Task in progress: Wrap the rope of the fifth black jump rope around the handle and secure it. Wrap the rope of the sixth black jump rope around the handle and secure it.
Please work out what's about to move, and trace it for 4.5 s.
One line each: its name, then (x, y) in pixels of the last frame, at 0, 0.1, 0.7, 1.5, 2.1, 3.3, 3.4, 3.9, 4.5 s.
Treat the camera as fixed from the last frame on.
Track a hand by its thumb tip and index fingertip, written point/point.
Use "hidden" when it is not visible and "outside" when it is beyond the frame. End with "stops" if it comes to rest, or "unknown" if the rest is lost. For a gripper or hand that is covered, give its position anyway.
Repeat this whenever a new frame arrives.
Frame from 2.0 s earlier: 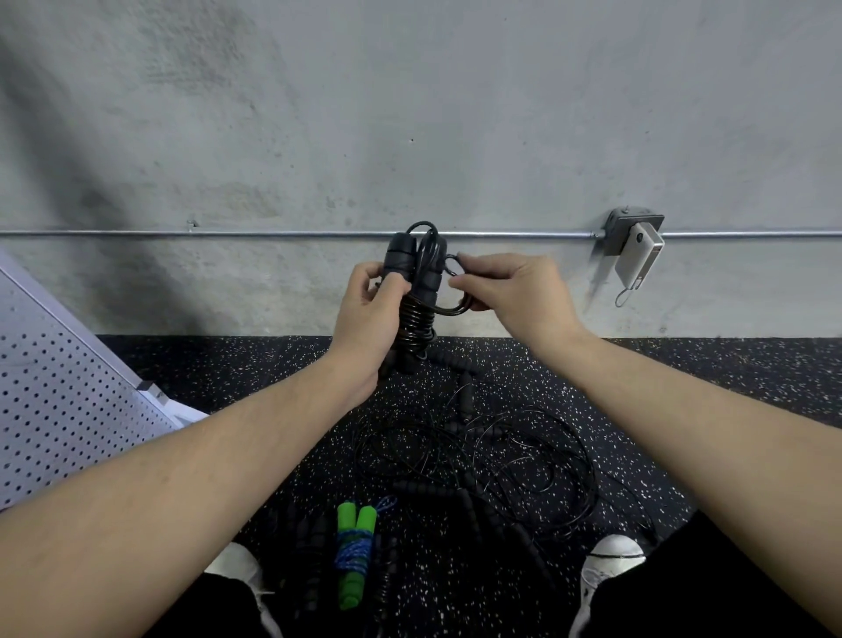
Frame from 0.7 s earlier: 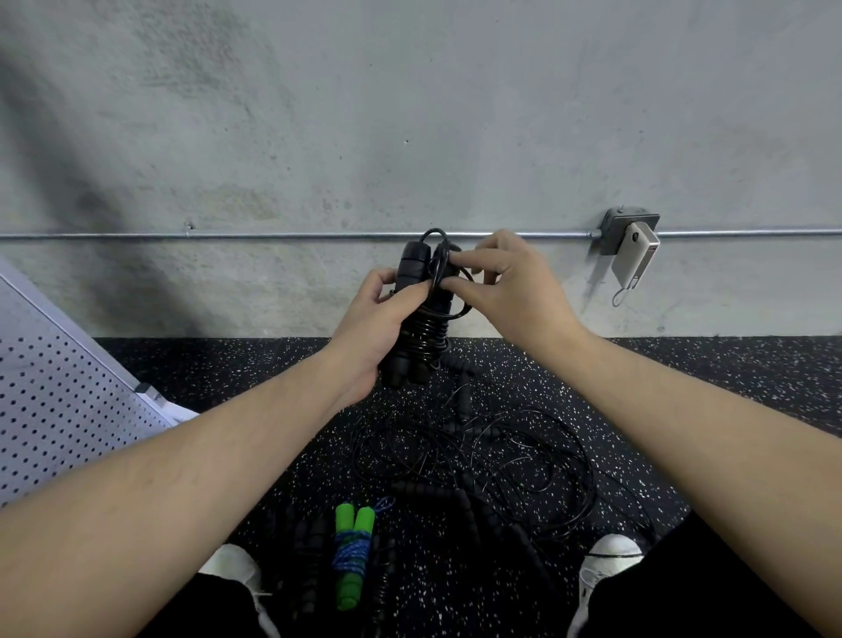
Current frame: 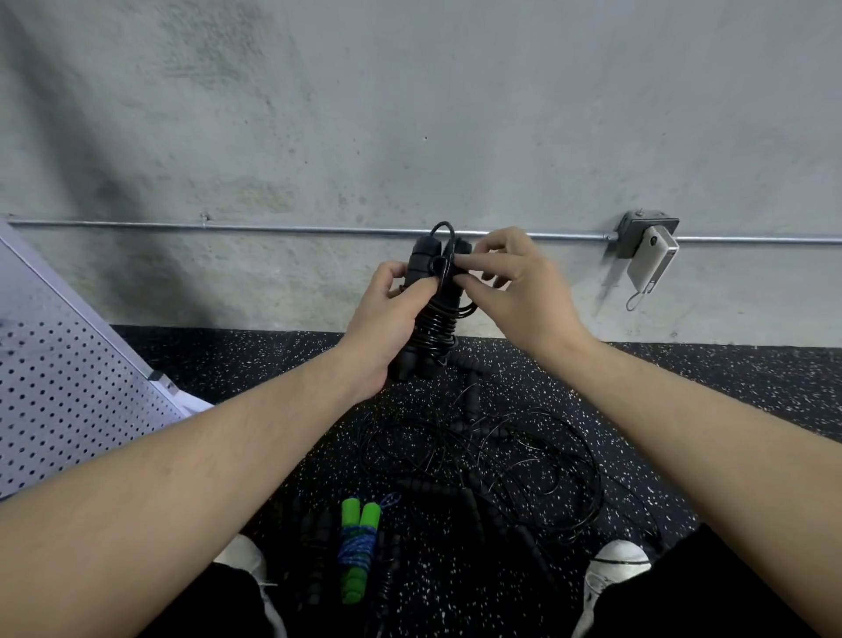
bundled black jump rope: (429, 305) (430, 307) (433, 308) (418, 320) (430, 326) (415, 352) (410, 353) (342, 414) (295, 501)
left hand: (439, 277)/(430, 273) (440, 278)/(433, 275) (443, 275)/(433, 276) (437, 291)/(425, 293) (458, 314)/(442, 300) (442, 331)/(437, 334) (434, 327)/(433, 332) (357, 400)/(350, 404) (310, 488)/(296, 494)
right hand: (459, 277)/(452, 259) (456, 280)/(451, 264) (462, 278)/(490, 248) (459, 277)/(462, 247) (471, 290)/(473, 285) (489, 291)/(483, 297) (495, 286)/(489, 292) (406, 408)/(404, 405) (353, 485)/(353, 491)

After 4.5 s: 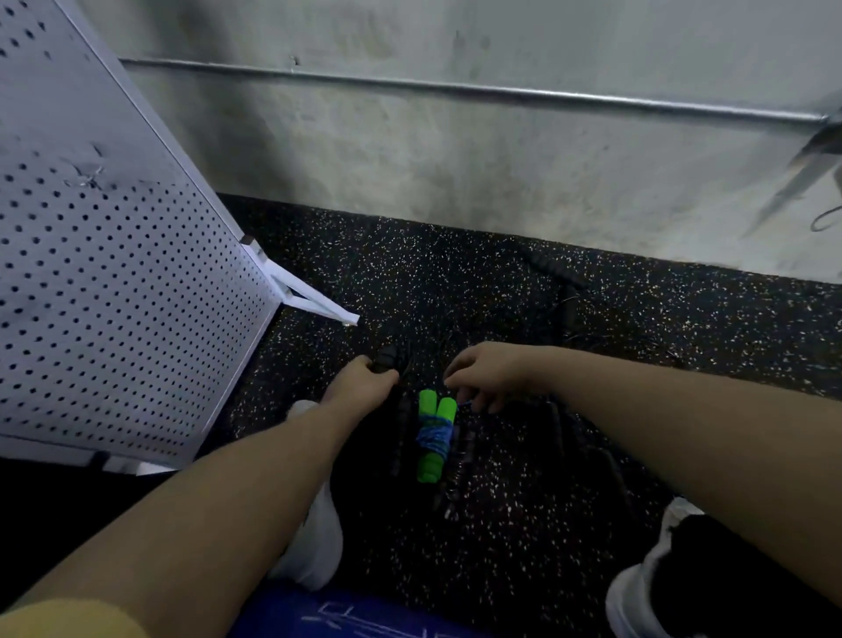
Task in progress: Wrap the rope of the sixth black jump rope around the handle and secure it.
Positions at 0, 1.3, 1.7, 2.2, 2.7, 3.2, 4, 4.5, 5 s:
bundled black jump rope: (379, 381) (365, 402) (365, 402) (365, 402) (365, 402) (365, 402) (365, 402) (365, 402) hidden
loose, tangled black jump rope: (559, 401) (559, 401) (558, 392) (562, 354) (552, 310) (572, 293) (604, 284) (623, 281) (643, 291)
left hand: (397, 372)/(382, 375) (545, 405)/(539, 400) (562, 408)/(551, 403) (572, 318)/(575, 316) (594, 166)/(617, 159) (598, 182)/(585, 173) (674, 130)/(663, 123) (672, 186)/(680, 170) (661, 239)/(673, 216)
right hand: (447, 378)/(444, 383) (571, 405)/(568, 409) (573, 419)/(557, 409) (588, 332)/(591, 311) (604, 268)/(595, 244) (683, 140)/(672, 162) (684, 174)/(651, 164) (693, 164)/(690, 163) (699, 139)/(687, 139)

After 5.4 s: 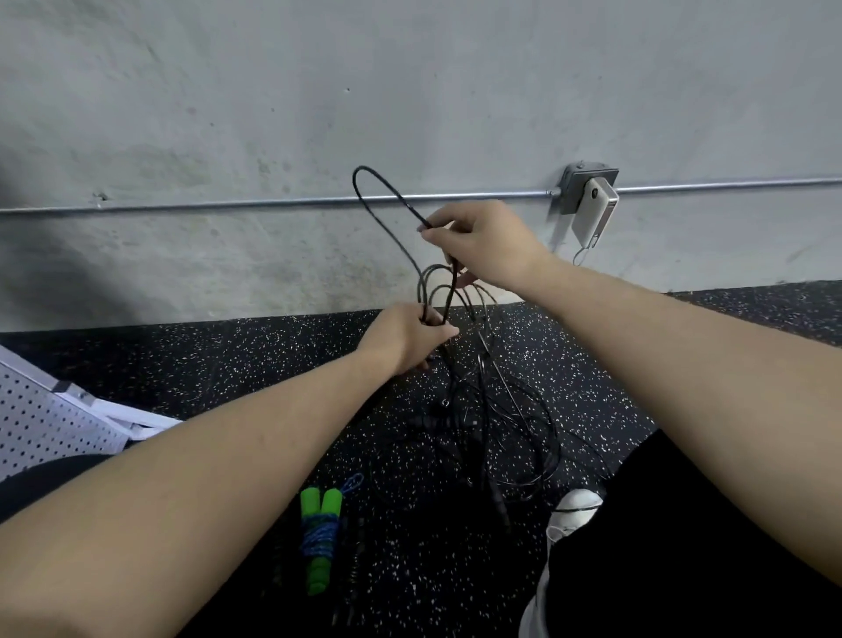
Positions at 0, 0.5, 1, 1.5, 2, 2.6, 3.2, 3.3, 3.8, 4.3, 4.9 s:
loose, tangled black jump rope: (463, 349) (451, 339) (451, 346) (450, 341) (459, 335) (459, 339) (440, 336) (441, 339) (444, 344) (465, 343) (470, 345)
left hand: (458, 319)/(446, 331) (447, 289)/(450, 303) (432, 312)/(435, 292) (415, 337)/(423, 328) (454, 309)/(446, 305) (433, 274)/(427, 272) (380, 235)/(383, 241) (393, 237)/(395, 242) (430, 248)/(427, 241) (446, 291)/(433, 300) (461, 285)/(458, 274)
right hand: (427, 232)/(420, 234) (454, 318)/(440, 316) (454, 304)/(454, 306) (449, 242)/(446, 244) (445, 235)/(447, 237) (459, 326)/(454, 322) (434, 285)/(452, 305) (430, 287)/(445, 310) (442, 283)/(441, 282) (491, 221)/(493, 226) (464, 226)/(461, 232)

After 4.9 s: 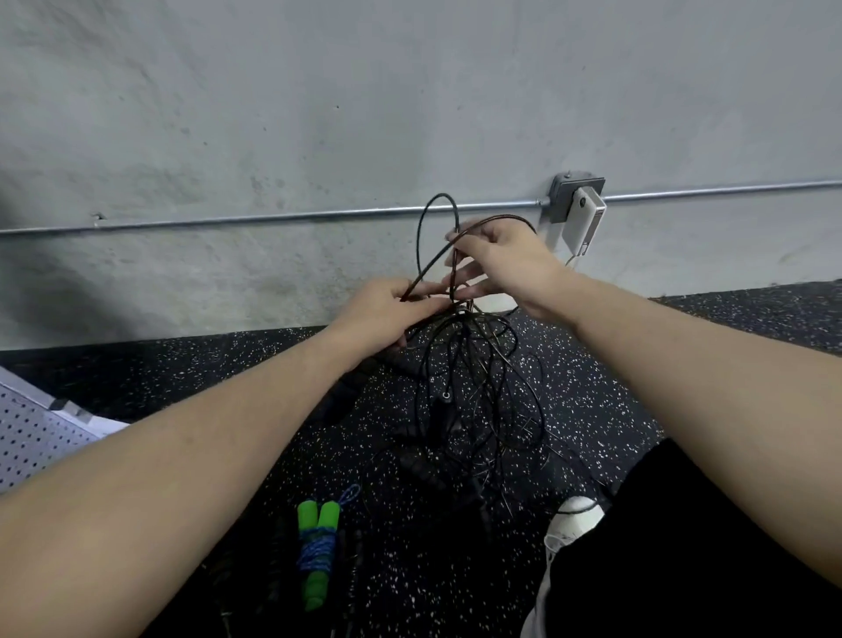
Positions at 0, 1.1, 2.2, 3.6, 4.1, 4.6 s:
loose, tangled black jump rope: (460, 355) (444, 352) (466, 356) (490, 359) (477, 361) (452, 356)
left hand: (450, 296)/(447, 285) (409, 223)/(412, 228) (448, 292)/(445, 295) (321, 246)/(334, 251) (283, 309)/(296, 307) (292, 326)/(296, 327)
right hand: (451, 238)/(448, 244) (442, 315)/(440, 320) (467, 248)/(462, 256) (476, 279)/(477, 292) (456, 281)/(457, 295) (425, 281)/(424, 292)

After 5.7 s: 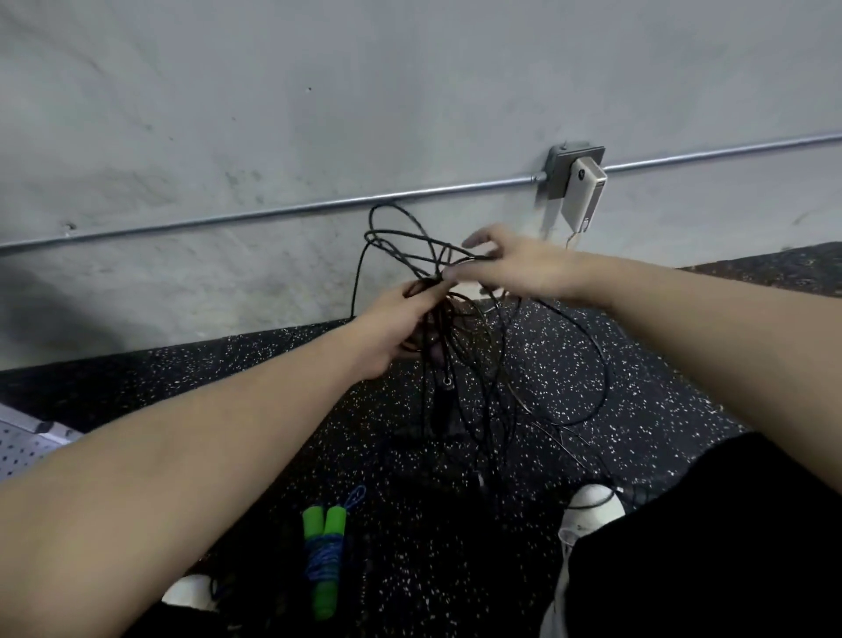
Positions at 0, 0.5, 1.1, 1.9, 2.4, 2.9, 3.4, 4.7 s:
left hand: (457, 280)/(453, 291) (453, 278)/(447, 296) (448, 304)/(438, 300) (448, 292)/(452, 291) (456, 307)/(462, 292) (452, 279)/(443, 283) (448, 297)/(449, 299) (443, 295)/(455, 287)
right hand: (447, 275)/(463, 252) (473, 289)/(472, 245) (483, 275)/(472, 264) (499, 233)/(466, 252) (471, 313)/(485, 320) (507, 209)/(501, 214) (575, 189)/(569, 193) (520, 222)/(532, 224)

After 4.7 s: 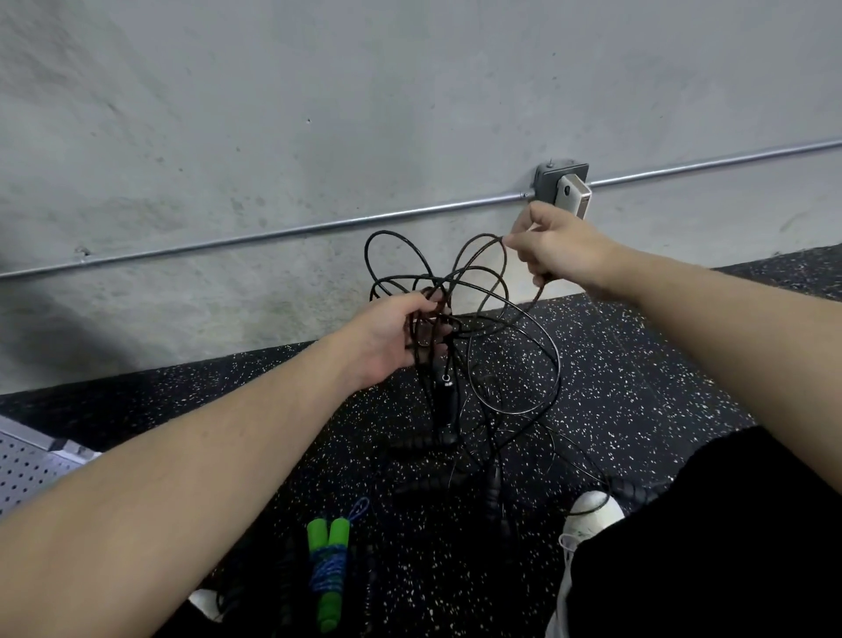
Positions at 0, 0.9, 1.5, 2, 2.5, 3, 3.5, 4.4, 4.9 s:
loose, tangled black jump rope: (463, 339) (460, 339) (464, 337) (477, 334) (481, 335) (467, 329) (462, 346) (452, 344) (451, 350)
left hand: (436, 308)/(447, 300) (438, 307)/(449, 304) (449, 320)/(454, 314) (444, 365)/(470, 341) (460, 373)/(472, 344) (448, 359)/(430, 344) (446, 288)/(443, 283) (430, 319)/(431, 324) (397, 289)/(415, 306)
right hand: (506, 237)/(515, 239) (447, 281)/(459, 280) (463, 262)/(460, 273) (496, 230)/(482, 234) (508, 247)/(497, 229) (482, 241)/(486, 228) (451, 241)/(440, 254) (476, 168)/(458, 176) (477, 195)/(465, 217)

